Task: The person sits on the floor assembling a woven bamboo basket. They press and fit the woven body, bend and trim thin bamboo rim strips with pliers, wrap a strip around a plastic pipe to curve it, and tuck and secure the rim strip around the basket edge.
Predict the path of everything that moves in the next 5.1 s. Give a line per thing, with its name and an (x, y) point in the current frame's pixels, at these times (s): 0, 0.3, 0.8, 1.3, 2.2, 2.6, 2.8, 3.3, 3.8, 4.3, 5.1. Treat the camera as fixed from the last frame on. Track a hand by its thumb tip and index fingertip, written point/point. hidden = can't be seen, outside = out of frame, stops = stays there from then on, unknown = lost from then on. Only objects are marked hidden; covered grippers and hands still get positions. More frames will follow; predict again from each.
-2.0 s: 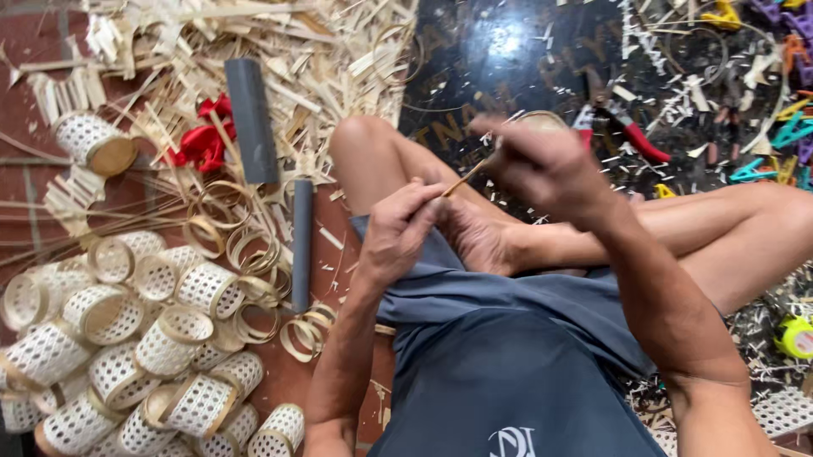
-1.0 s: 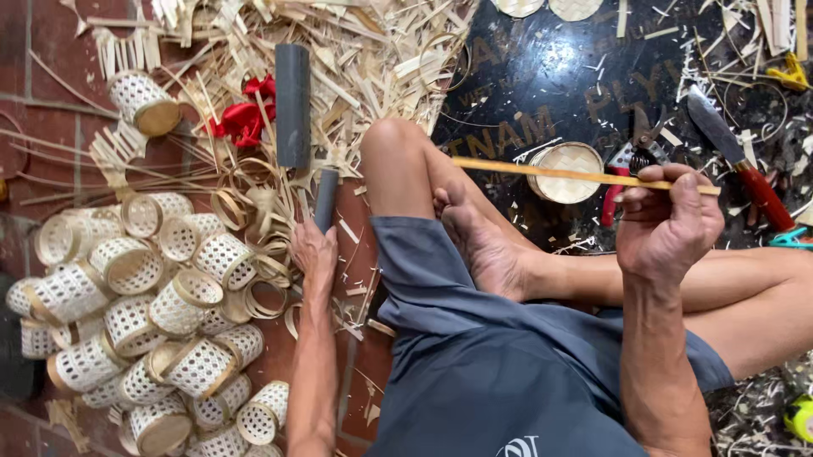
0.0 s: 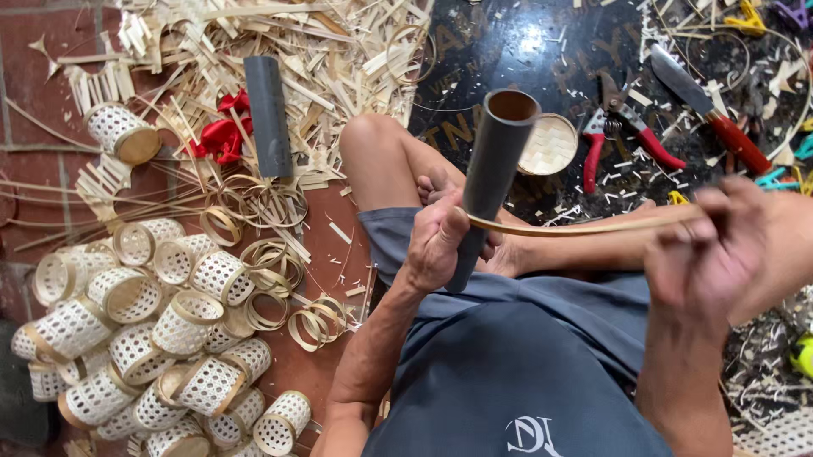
thin bamboo rim strip: (591, 228) (560, 212) (545, 178) (545, 214) (547, 296) (497, 189) (525, 176) (538, 238) (524, 289) (424, 258) (480, 184)
narrow grey plastic pipe: (486, 190) (501, 210) (535, 250) (564, 159) (567, 278) (547, 187) (526, 167) (572, 243) (555, 293) (405, 244) hidden
left hand: (453, 219)/(493, 209) (461, 239)/(493, 231) (487, 273)/(517, 273) (519, 215)/(530, 200) (541, 266)/(604, 312) (503, 227)/(508, 176) (507, 189)/(516, 135) (521, 243)/(538, 248) (508, 271)/(539, 261) (394, 247)/(410, 236) (392, 200)/(384, 180)
right hand: (754, 201)/(731, 204) (643, 127)/(625, 129) (542, 104)/(526, 108) (482, 273)/(474, 227) (562, 191)/(538, 172) (520, 187)/(513, 146) (558, 184)/(552, 173) (553, 242)/(579, 201) (523, 291)/(531, 254) (435, 279)/(424, 227) (465, 222)/(462, 209)

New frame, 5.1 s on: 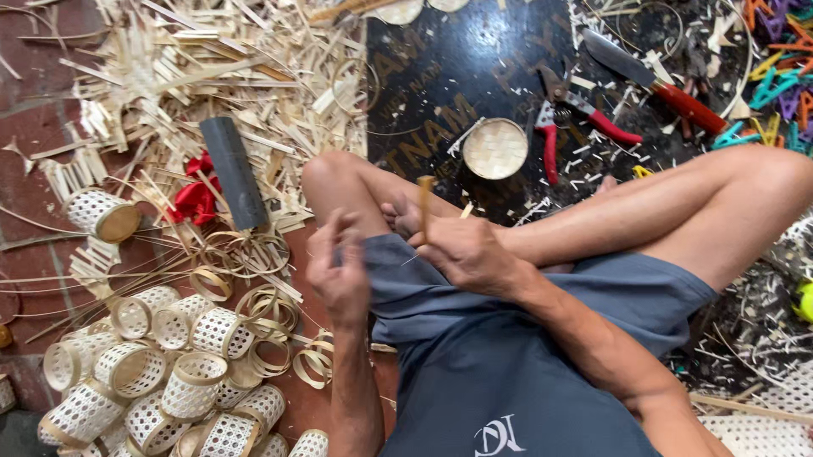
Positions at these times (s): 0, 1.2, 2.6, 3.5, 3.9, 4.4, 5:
thin bamboo rim strip: (426, 209) (524, 293) (551, 297) (611, 340) (639, 302) outside (429, 57)
knife with red handle: (656, 85) (579, 323) (612, 334) (610, 324) (572, 266) (572, 222) (680, 4)
curved bamboo sliver: hidden hidden hidden (674, 374) (695, 342) outside (444, 32)
left hand: (352, 237)/(341, 219) (506, 302)/(523, 275) (514, 296)/(532, 260) (520, 269)/(535, 247) (548, 246)/(547, 217) (527, 33)/(530, 31) (434, 21)/(433, 30)
right hand: (419, 249)/(414, 236) (602, 338)/(537, 282) (633, 376)/(590, 314) (582, 324)/(547, 263) (550, 254)/(521, 215) (531, 170)/(515, 156) (633, 13)/outside

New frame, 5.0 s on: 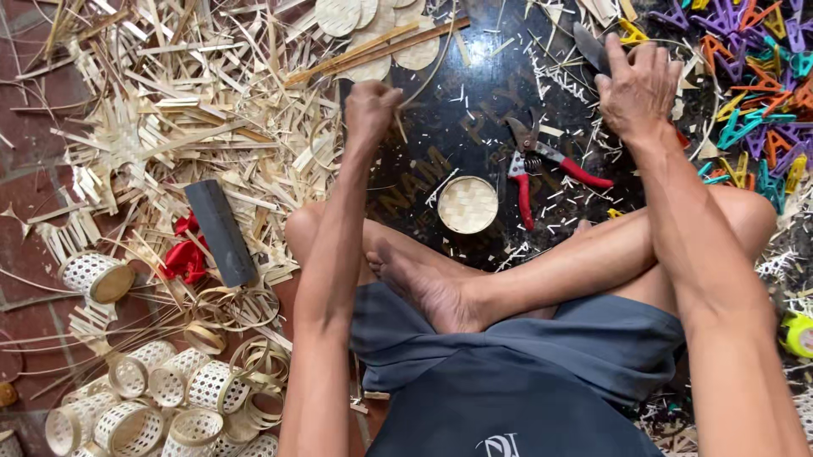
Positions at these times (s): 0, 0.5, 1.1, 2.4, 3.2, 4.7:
thin bamboo rim strip: (398, 121) (299, 213) (319, 326) (373, 313) (319, 285) (397, 290)
knife with red handle: (622, 86) (610, 120) stops
red-handled pruning shears: (536, 159) (540, 171) (439, 288) (475, 330) (464, 332) (553, 158)
left hand: (399, 88)/(399, 95) (351, 193)/(352, 187) (367, 292)/(368, 286) (419, 312)/(418, 300) (425, 302)/(416, 297) (402, 303)/(402, 293)
right hand: (591, 73)/(605, 29) (537, 180)/(550, 140) (463, 298)/(432, 255) (465, 364)/(455, 312) (453, 343)/(455, 299) (658, 156)/(694, 133)

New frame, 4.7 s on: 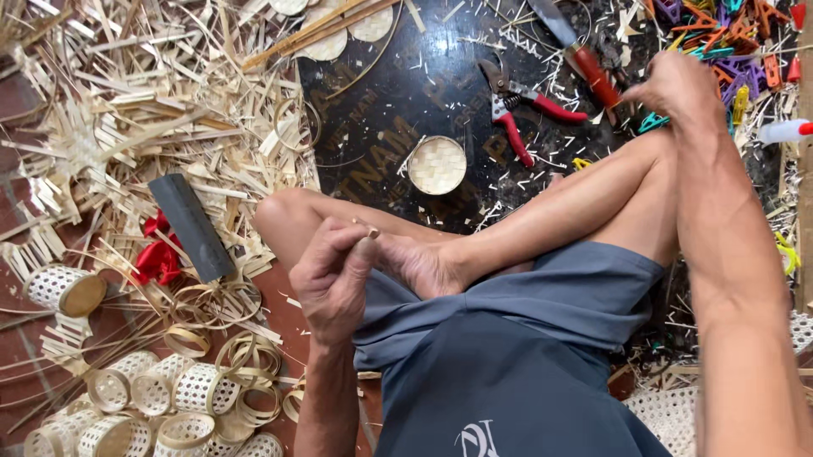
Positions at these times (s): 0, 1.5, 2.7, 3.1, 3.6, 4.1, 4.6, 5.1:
thin bamboo rim strip: (366, 230) (381, 243) (384, 260) (387, 249) (440, 215) (289, 222) (372, 235) (385, 240)
dark metal pliers: (615, 91) (473, 243) (471, 256) (468, 248) (541, 198) (483, 242) (471, 215) (470, 234)
left hand: (372, 242)/(372, 232) (410, 234)/(414, 220) (424, 253)/(422, 247) (432, 244)/(429, 239) (357, 259)/(359, 249) (189, 217)/(208, 176) (422, 229)/(422, 213) (439, 237)/(435, 228)
right hand: (612, 99)/(642, 73) (470, 266)/(449, 206) (466, 278)/(454, 240) (469, 265)/(459, 228) (518, 222)/(515, 198) (485, 259)/(468, 224) (486, 235)/(465, 194) (471, 254)/(464, 212)

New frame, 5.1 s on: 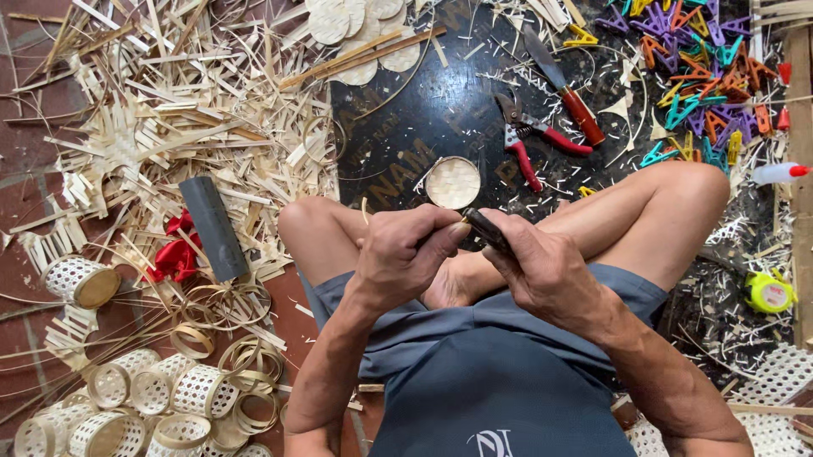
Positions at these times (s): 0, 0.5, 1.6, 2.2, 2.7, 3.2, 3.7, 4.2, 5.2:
thin bamboo rim strip: (413, 231) (406, 240) (408, 240) (421, 170) (474, 202) (472, 202) (453, 155) stops
dark metal pliers: (489, 232) (486, 225) (480, 234) (609, 75) (610, 108) stops
left hand: (463, 230)/(459, 222) (461, 227)/(457, 219) (438, 232)/(437, 225) (310, 154)/(338, 150) (354, 194)/(368, 189) (366, 210)/(376, 201) (440, 224)/(444, 212) (450, 208)/(449, 203) (447, 204)/(440, 203)
right hand: (489, 251)/(486, 209) (491, 248)/(488, 207) (493, 245)/(476, 209) (596, 92)/(604, 72) (601, 157)/(581, 146) (566, 142)/(546, 143) (486, 209)/(478, 203) (478, 211)/(472, 203) (468, 201)/(465, 196)

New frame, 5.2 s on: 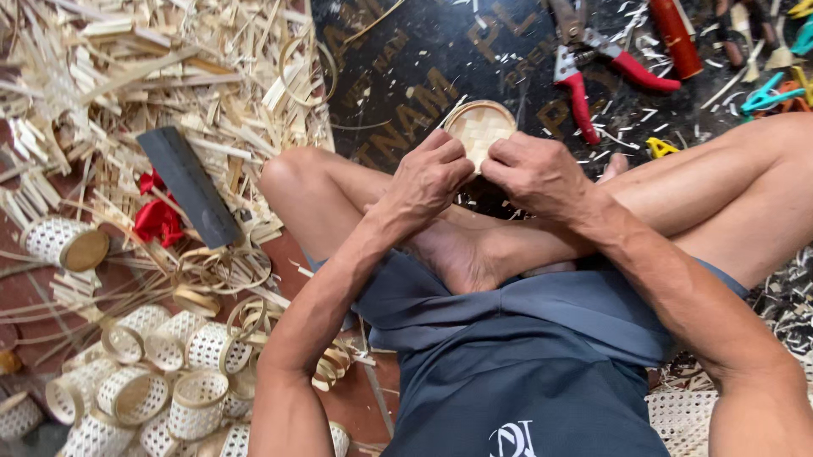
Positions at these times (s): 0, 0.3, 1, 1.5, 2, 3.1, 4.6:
thin bamboo rim strip: (481, 104) (478, 103) (481, 105) (470, 98) stops
left hand: (470, 177)/(462, 177) (467, 176)/(464, 175) (473, 174)/(470, 170) (470, 171)/(473, 162) (471, 166)/(472, 154) (473, 156)/(470, 154) (472, 159)/(468, 156)
right hand: (499, 176)/(495, 171) (498, 177)/(493, 171) (488, 172)/(496, 164) (485, 162)/(498, 153) (483, 154)/(493, 146) (496, 149)/(493, 141) (484, 154)/(491, 148)

